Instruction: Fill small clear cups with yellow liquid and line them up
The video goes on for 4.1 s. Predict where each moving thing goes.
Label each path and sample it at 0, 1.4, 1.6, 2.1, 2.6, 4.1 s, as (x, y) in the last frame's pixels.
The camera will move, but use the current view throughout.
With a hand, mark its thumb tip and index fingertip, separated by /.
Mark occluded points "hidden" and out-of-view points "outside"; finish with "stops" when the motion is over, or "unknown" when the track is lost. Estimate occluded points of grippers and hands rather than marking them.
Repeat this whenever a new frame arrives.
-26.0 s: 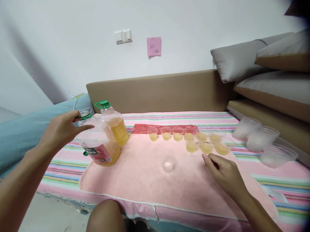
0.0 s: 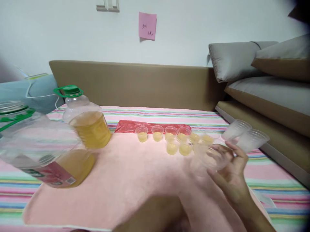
stack of clear plastic cups: (209, 160) (177, 169) (176, 169) (176, 169) (177, 169) (185, 167)
right hand: (207, 164)/(228, 144) (178, 174)/(193, 155) (178, 174)/(192, 155) (178, 176)/(191, 157) (178, 176)/(191, 156) (180, 173)/(197, 156)

